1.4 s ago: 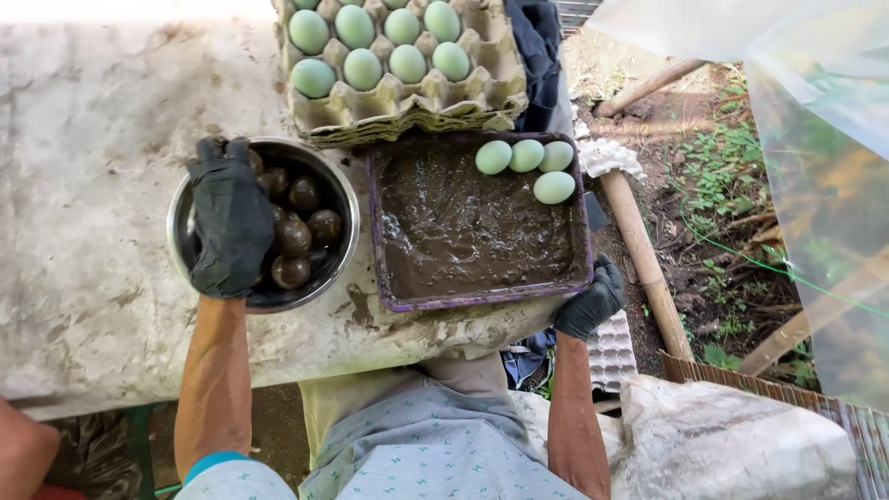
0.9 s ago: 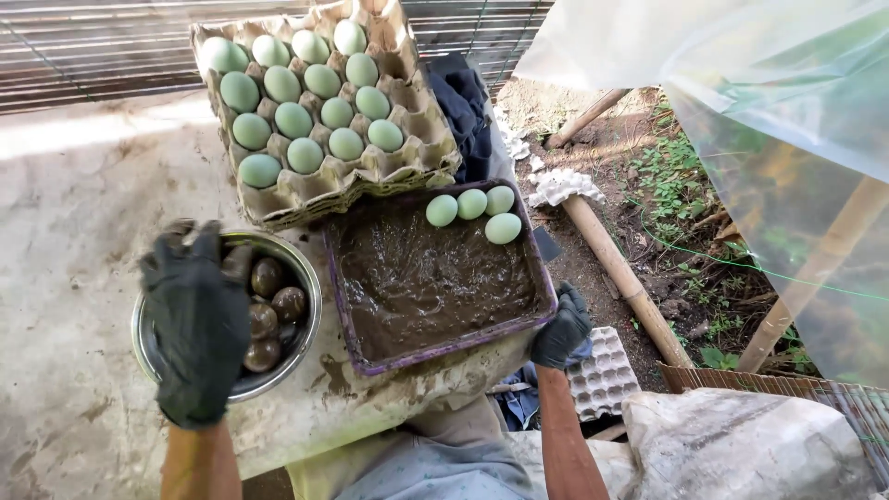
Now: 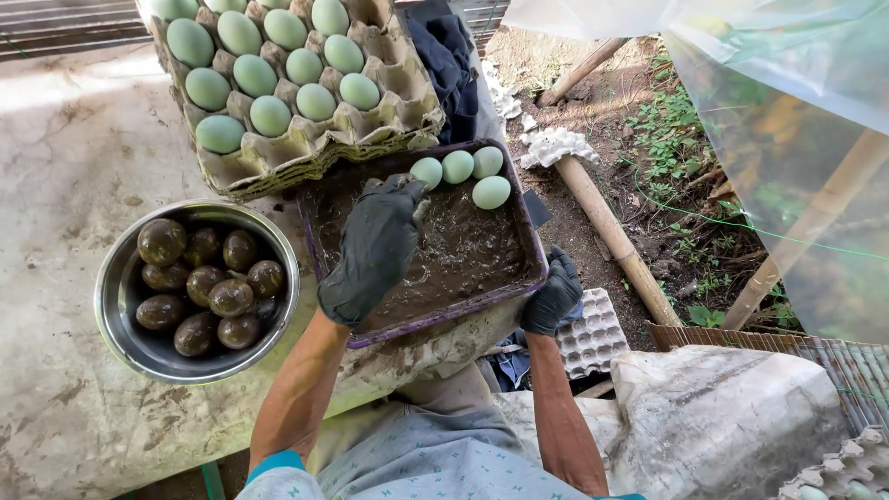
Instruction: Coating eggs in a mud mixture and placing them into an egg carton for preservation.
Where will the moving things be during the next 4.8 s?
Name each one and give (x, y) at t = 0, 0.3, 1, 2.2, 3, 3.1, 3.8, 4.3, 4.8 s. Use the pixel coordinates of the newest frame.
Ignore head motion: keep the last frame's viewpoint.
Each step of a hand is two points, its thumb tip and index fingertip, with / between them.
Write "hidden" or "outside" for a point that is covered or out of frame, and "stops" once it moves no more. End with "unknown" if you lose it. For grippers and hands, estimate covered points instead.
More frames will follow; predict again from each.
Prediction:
pale green duck egg: (426, 172) (427, 169) hidden (413, 242) (411, 224) (411, 216) (443, 183) (453, 192) (449, 202)
left hand: (427, 211)/(422, 189) (438, 189)/(427, 168) (435, 186)/(425, 148) (415, 248)/(407, 231) (422, 252)/(406, 208) (440, 239)/(429, 209) (486, 196)/(478, 171) (489, 217)/(492, 162) (462, 155)/(477, 182)

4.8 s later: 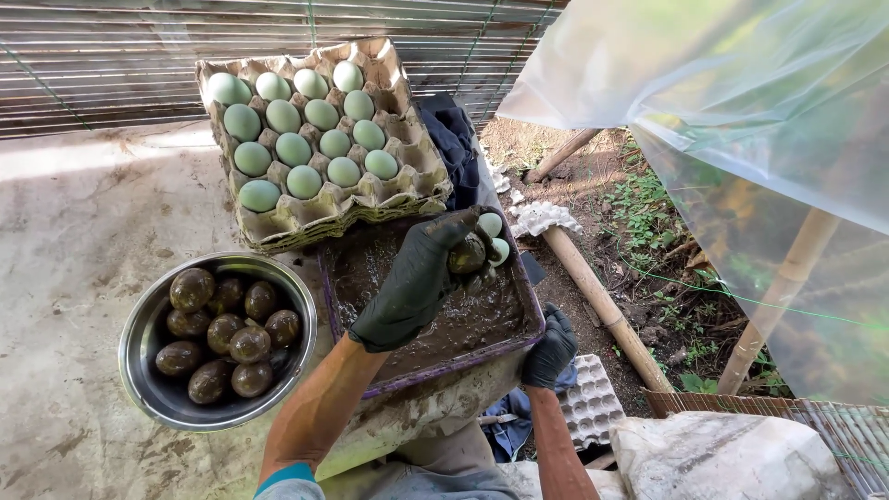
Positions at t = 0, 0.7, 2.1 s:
pale green duck egg: (465, 254) (452, 236) (461, 249)
left hand: (479, 214)/(490, 238) (446, 195)/(466, 205) (470, 215)/(478, 245)

